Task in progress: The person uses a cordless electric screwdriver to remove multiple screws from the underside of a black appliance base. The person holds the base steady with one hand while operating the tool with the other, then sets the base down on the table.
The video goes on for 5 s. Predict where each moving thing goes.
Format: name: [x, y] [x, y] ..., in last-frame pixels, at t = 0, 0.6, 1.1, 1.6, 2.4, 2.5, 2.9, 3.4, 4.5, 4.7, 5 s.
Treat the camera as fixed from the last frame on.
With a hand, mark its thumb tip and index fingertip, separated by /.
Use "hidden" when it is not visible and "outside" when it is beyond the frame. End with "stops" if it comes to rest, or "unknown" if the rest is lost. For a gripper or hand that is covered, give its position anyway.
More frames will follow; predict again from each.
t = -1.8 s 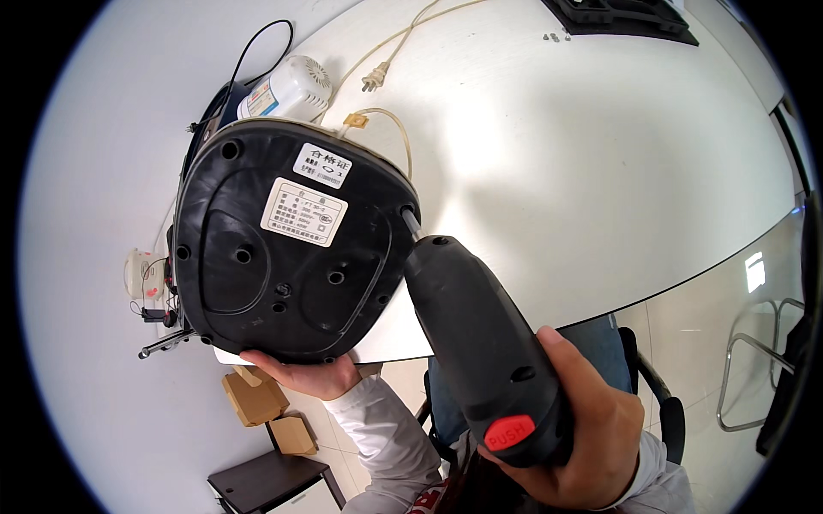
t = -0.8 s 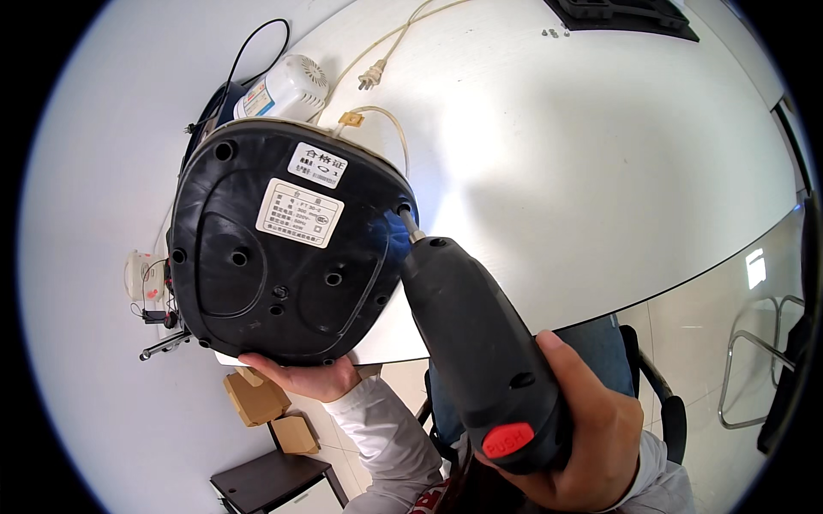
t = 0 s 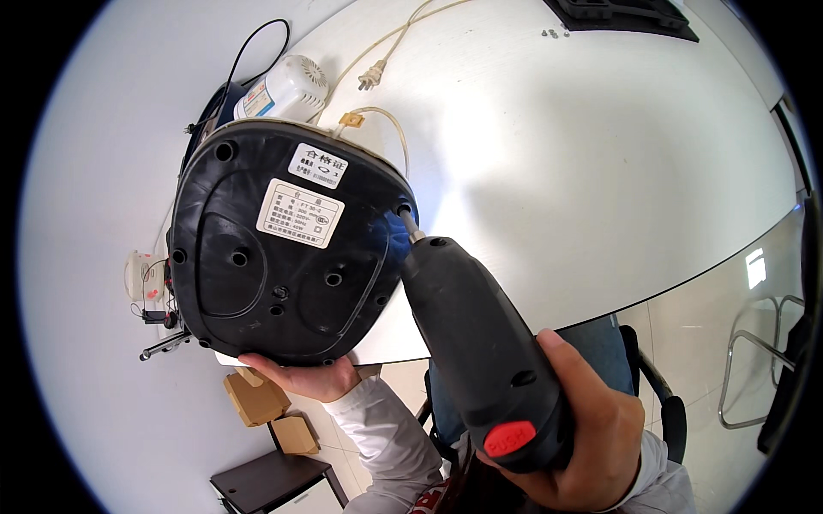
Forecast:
table fan with black base: [289, 239] [289, 237] [281, 245] [268, 243] [268, 238] [262, 235] [264, 230] [305, 238] [275, 241] [278, 239] [286, 236]
black cordless electric screwdriver: [485, 350] [489, 349] [480, 371] [531, 398] [500, 398] [498, 400] [490, 401] [555, 370] [508, 362] [506, 358] [512, 343]
right hand: [484, 454]/[529, 336] [496, 425]/[551, 340] [488, 456]/[543, 349] outside/[607, 404] [474, 489]/[553, 414] [480, 488]/[551, 418] [481, 485]/[540, 418] [523, 464]/[610, 388] [494, 476]/[591, 367] [500, 456]/[613, 351] [503, 449]/[614, 341]

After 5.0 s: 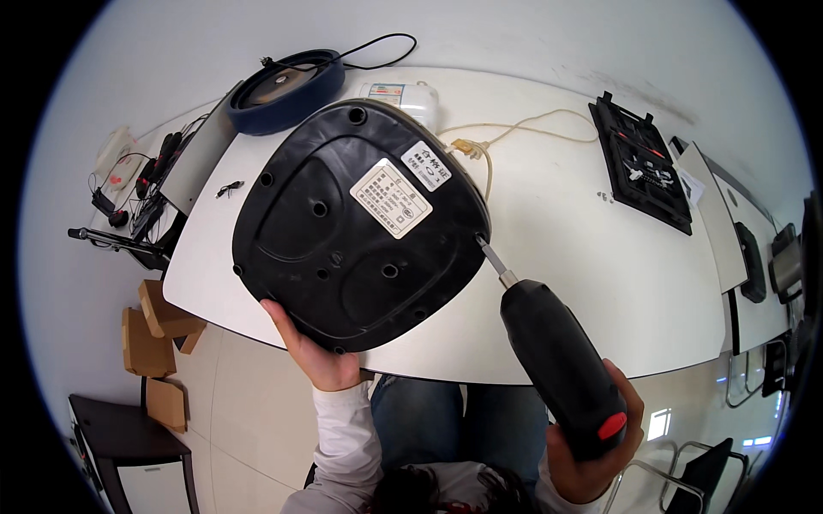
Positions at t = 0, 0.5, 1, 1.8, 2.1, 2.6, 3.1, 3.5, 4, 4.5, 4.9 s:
black cordless electric screwdriver: [561, 361] [550, 372] stops
right hand: [543, 431]/[612, 368] [532, 442]/[600, 370] [523, 434]/[593, 367] [523, 435]/[598, 361] [526, 438]/[600, 370] unknown

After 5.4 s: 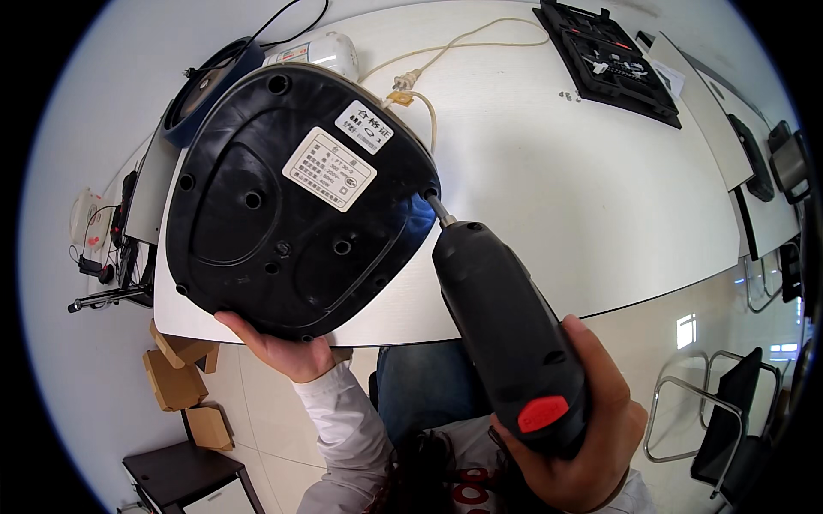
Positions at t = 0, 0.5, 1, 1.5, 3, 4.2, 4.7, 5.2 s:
table fan with black base: [297, 200] [307, 192] [309, 196] [314, 211] hidden [316, 216] stops
black cordless electric screwdriver: [508, 334] [520, 337] [557, 348] [555, 279] [502, 204] [468, 219] [432, 232] [436, 239]
right hand: [512, 410]/[581, 331] [515, 409]/[608, 293] [535, 442]/[635, 335] [546, 395]/[639, 273] [480, 338]/[593, 198] [436, 362]/[556, 186] [431, 382]/[544, 207] [445, 392]/[532, 210]

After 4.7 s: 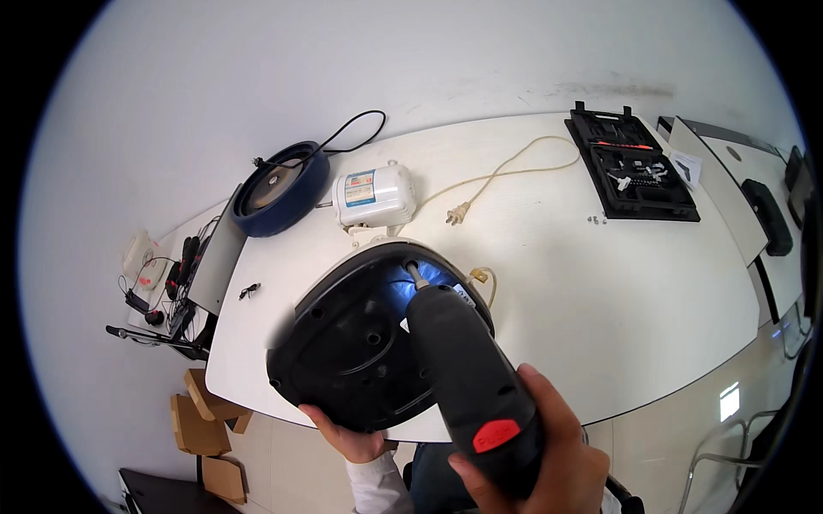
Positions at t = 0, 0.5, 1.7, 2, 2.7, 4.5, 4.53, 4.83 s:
black cordless electric screwdriver: [471, 380] [473, 379] [444, 378] [451, 380] [457, 381] [466, 375] stops
right hand: [462, 464]/[534, 372] [471, 473]/[531, 369] [459, 477]/[502, 371] [459, 473]/[508, 376] [455, 467]/[520, 371] [461, 459]/[530, 367] stops

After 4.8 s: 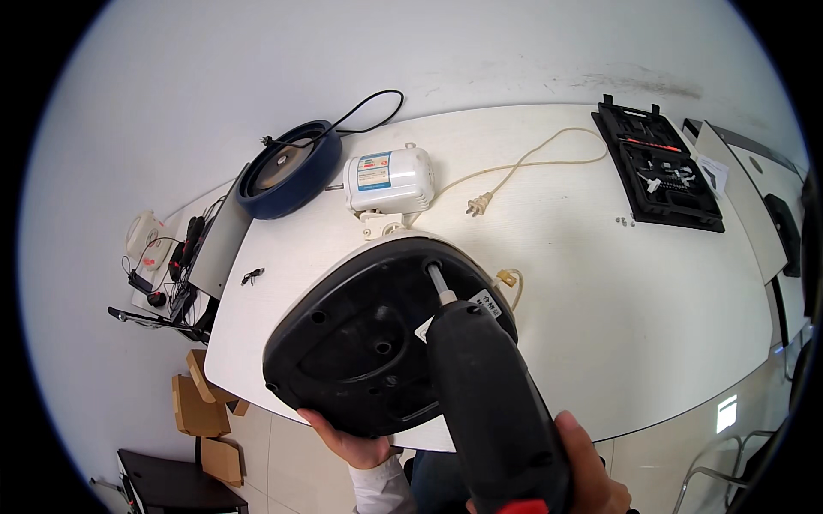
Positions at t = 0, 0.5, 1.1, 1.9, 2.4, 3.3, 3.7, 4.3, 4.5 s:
table fan with black base: hidden [380, 327] [386, 331] [405, 333] [401, 337] stops
black cordless electric screwdriver: [495, 406] [551, 437] [535, 405] [584, 372] [588, 365] [578, 352] stops
right hand: [477, 492]/[567, 400] outside/[614, 452] [483, 510]/[600, 407] [531, 474]/[652, 368] [572, 449]/[648, 370] [565, 443]/[642, 342] [567, 444]/[649, 338] stops

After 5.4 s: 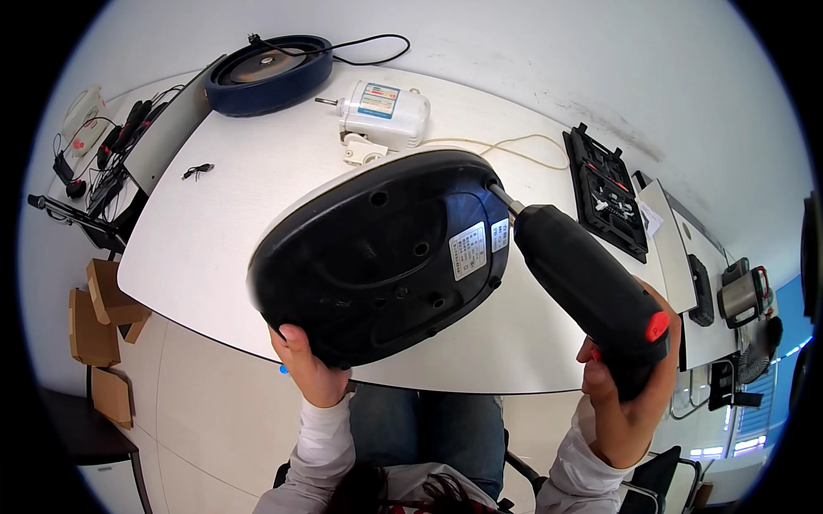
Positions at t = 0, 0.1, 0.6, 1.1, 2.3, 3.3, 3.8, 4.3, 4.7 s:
black cordless electric screwdriver: [589, 285] [586, 287] [587, 295] [586, 296] [584, 298] [530, 345] [495, 358] [441, 365] [442, 356]
right hand: [575, 361]/[632, 285] [573, 362]/[631, 286] [569, 370]/[632, 294] [564, 373]/[632, 293] [565, 375]/[629, 294] [530, 434]/[605, 334] [460, 458]/[569, 352] [410, 473]/[498, 359] [410, 449]/[501, 359]

